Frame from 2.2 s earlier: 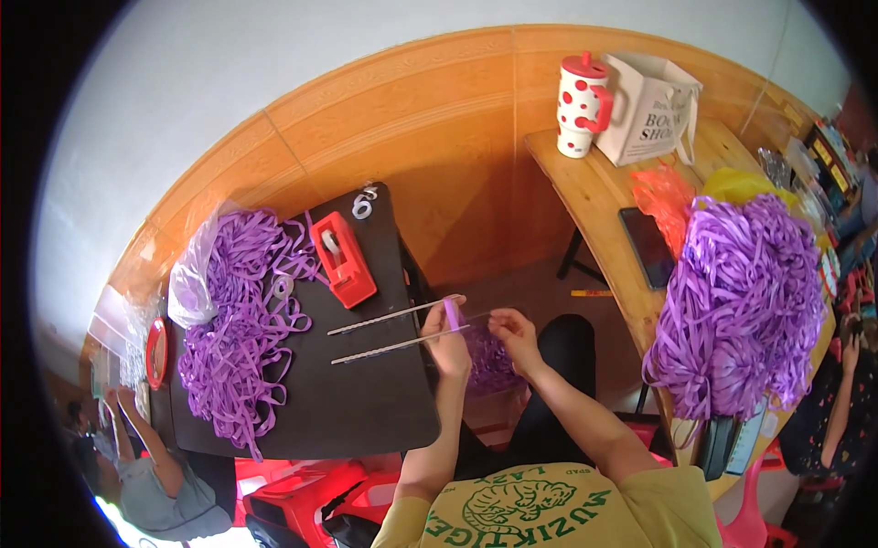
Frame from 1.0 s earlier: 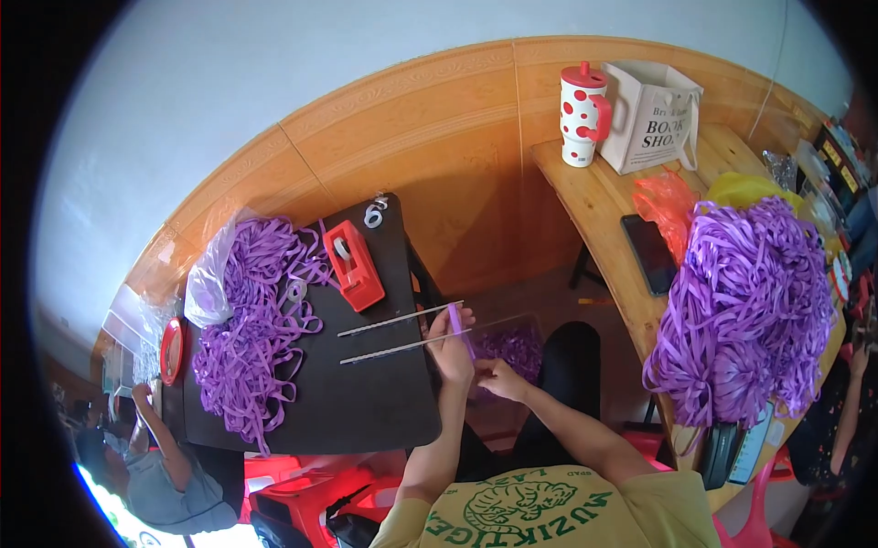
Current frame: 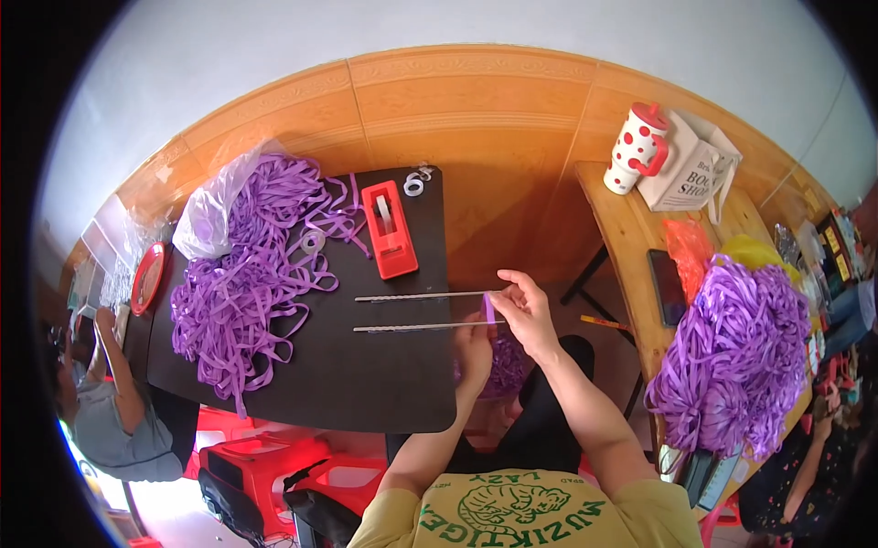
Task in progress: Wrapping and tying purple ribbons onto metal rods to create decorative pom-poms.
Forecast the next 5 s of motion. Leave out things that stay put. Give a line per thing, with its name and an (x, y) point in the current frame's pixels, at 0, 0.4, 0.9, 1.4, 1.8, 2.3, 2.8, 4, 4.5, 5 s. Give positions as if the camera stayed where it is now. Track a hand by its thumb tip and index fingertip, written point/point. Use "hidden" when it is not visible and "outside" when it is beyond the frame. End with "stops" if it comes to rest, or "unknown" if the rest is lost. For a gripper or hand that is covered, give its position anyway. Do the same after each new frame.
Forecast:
purple ribbon strip: (490, 311) (494, 309) (493, 307) (491, 305) (490, 309) (491, 321) (493, 337) (498, 347) stops
left hand: (483, 318)/(489, 315) (486, 298)/(489, 297) (497, 288)/(499, 287) (493, 287)/(492, 283) (489, 308)/(489, 302) (494, 351)/(499, 349) (499, 392)/(509, 392) (478, 309)/(502, 309) stops
right hand: (496, 297)/(500, 277) (497, 290)/(499, 279) (495, 293)/(486, 285) (496, 285)/(486, 280) (491, 298)/(483, 293) (502, 336)/(498, 331) (507, 372)/(496, 358) (501, 380)/(495, 369) (499, 382)/(491, 370) (496, 373)/(491, 359)

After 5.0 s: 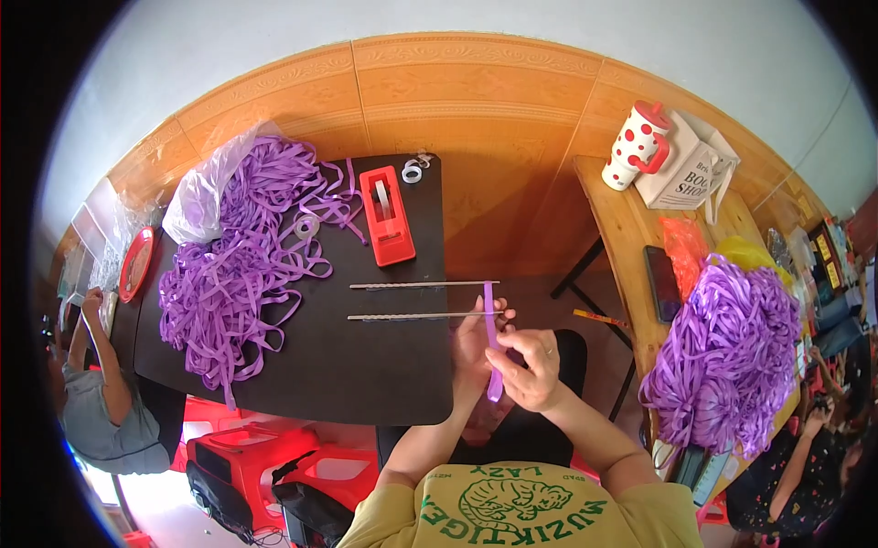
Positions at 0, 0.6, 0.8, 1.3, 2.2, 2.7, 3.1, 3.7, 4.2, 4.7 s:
purple ribbon strip: (492, 338) (488, 283) (486, 287) (491, 270) (488, 274) (490, 277) (489, 277) (481, 279) (481, 300) (480, 301)
left hand: (476, 300)/(495, 304) (481, 290)/(479, 279) (484, 289)/(477, 272) (503, 326)/(501, 321) (480, 223)/(480, 223) (488, 228)/(488, 228) (488, 225)/(484, 224) (513, 413)/(517, 409) (486, 297)/(481, 284) (477, 316)/(484, 305)
right hand: (494, 365)/(490, 351) (480, 261)/(483, 267) (478, 268)/(477, 272) (489, 241)/(492, 246) (484, 252)/(488, 247) (485, 243)/(488, 245) (485, 239)/(489, 242) (477, 248)/(486, 253) (482, 303)/(480, 304) (495, 329)/(491, 320)

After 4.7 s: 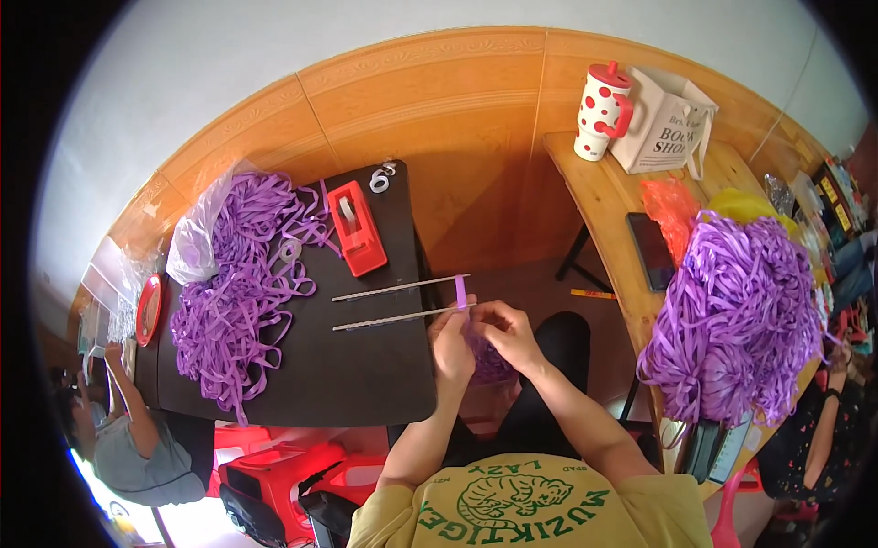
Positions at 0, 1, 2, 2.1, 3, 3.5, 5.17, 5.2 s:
left hand: (461, 311)/(466, 299) (438, 319)/(467, 308) (435, 301)/(477, 301) (438, 303)/(479, 302) (451, 311)/(468, 303) (442, 305)/(470, 301) (456, 290)/(459, 293) (456, 290)/(460, 294)
right hand: (479, 321)/(475, 314) (468, 325)/(466, 329) (371, 227)/(375, 233) (365, 229)/(372, 237) (376, 256)/(384, 263) (388, 255)/(395, 256) (471, 287)/(478, 294) (471, 287)/(478, 294)

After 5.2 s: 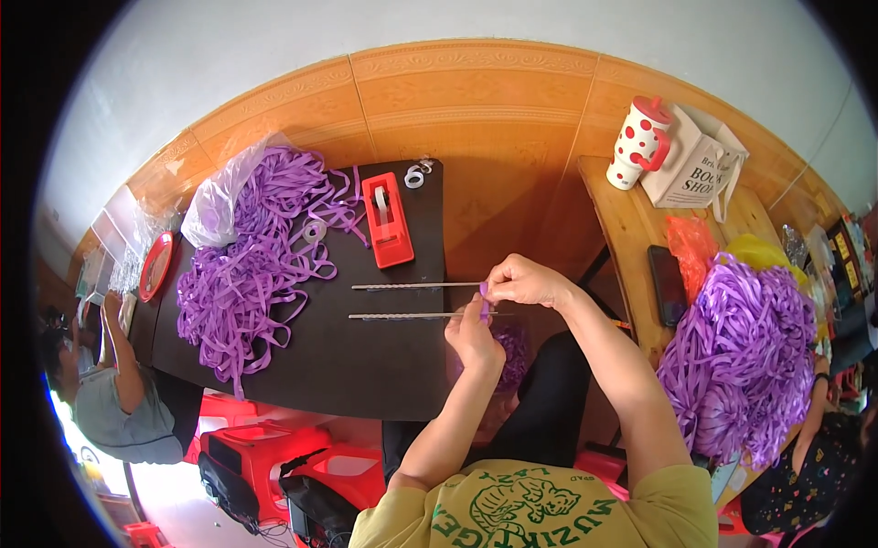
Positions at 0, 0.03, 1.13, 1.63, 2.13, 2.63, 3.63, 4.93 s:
right hand: (490, 295)/(497, 303) (491, 295)/(497, 303) (487, 303)/(485, 305) (481, 303)/(470, 302) (488, 266)/(479, 263) (483, 296)/(480, 299) (490, 298)/(489, 300) (484, 295)/(480, 270)

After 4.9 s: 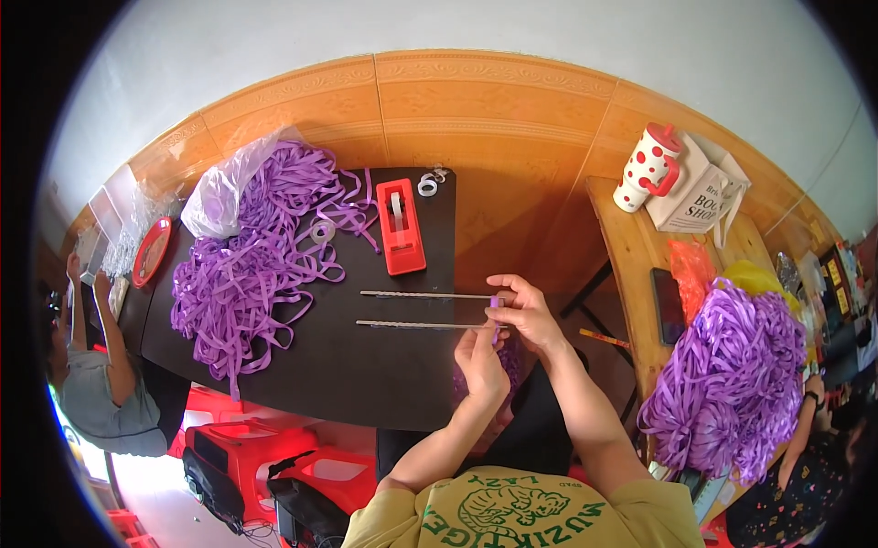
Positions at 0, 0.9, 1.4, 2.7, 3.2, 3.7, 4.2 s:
purple ribbon strip: (495, 315) (549, 310) hidden hidden hidden hidden hidden
purple ribbon strip: hidden hidden hidden (456, 370) (554, 366) (514, 379) (515, 368)
left hand: (488, 322)/(493, 325) (479, 459)/(486, 458) (446, 475)/(457, 469) (450, 419)/(466, 409) (525, 398)/(542, 388) (510, 383)/(520, 390) (502, 373)/(518, 375)
right hand: (492, 309)/(488, 284) (543, 296)/(546, 290) (498, 347)/(499, 343) (527, 372)/(525, 370) (564, 333)/(561, 335) (536, 366)/(536, 332) (547, 342)/(539, 334)

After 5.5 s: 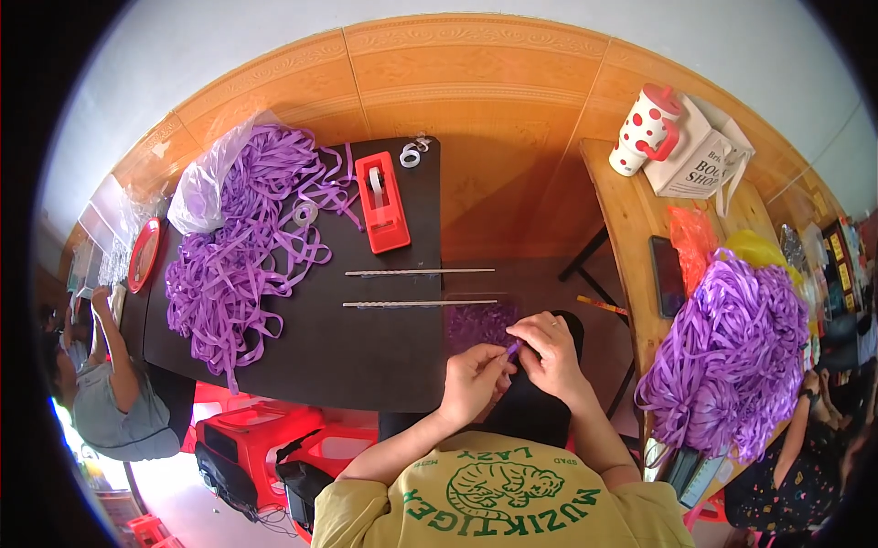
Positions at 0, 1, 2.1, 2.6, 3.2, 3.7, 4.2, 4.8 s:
purple ribbon strip: (513, 351) (514, 345) (489, 294) (483, 296) (482, 313) (481, 314) (478, 315) (481, 340)
left hand: (504, 356)/(508, 355) (505, 353)/(512, 360) (490, 318)/(496, 316) (482, 322)/(487, 322) (485, 335)/(487, 333) (480, 347)/(478, 344) (480, 362)/(473, 361) (487, 315)/(487, 308)
right hand: (526, 347)/(517, 335) (524, 355)/(524, 328) (493, 267)/(485, 259) (480, 285)/(477, 281) (482, 358)/(483, 366) (481, 366)/(480, 369) (475, 364)/(472, 364) (468, 412)/(474, 411)

